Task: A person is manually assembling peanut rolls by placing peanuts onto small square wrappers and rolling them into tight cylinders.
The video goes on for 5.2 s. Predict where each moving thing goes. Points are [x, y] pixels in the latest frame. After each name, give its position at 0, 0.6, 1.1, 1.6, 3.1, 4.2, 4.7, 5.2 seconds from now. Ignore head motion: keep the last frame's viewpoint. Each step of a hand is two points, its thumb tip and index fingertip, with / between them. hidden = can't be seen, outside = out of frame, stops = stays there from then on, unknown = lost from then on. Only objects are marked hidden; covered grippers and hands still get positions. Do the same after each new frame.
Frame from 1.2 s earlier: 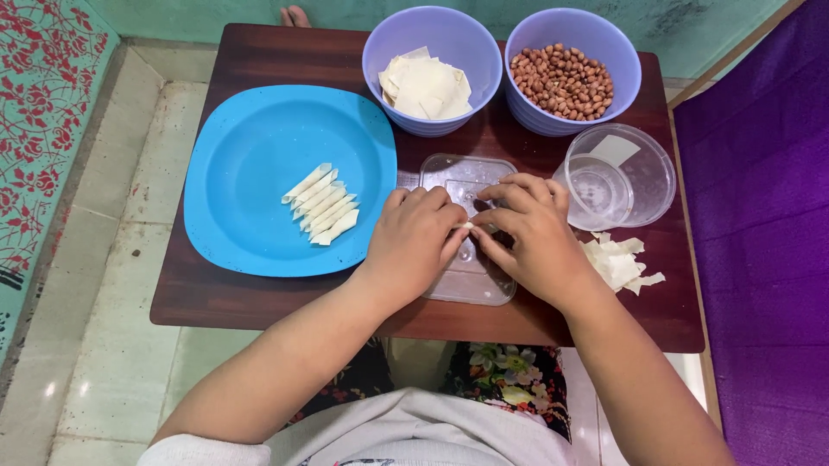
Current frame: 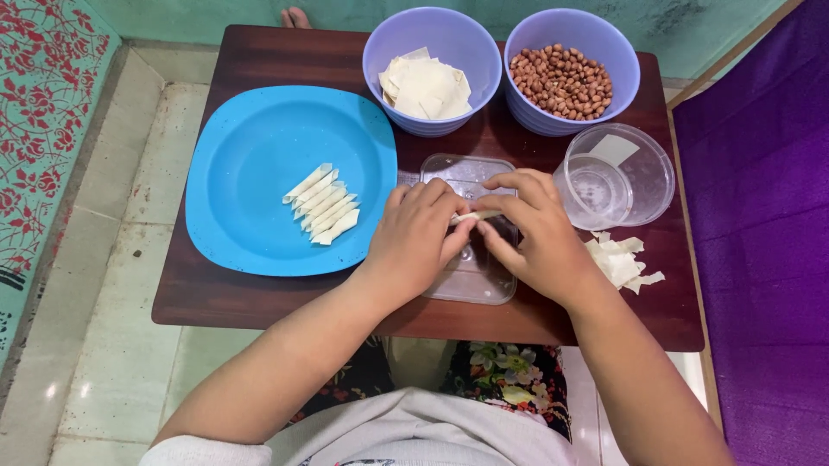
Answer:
left hand: [472, 222]/[460, 217] [479, 221]/[472, 218] [477, 221]/[474, 216] [477, 217]/[477, 213] [480, 213]/[480, 207] [480, 216]/[477, 210] stops

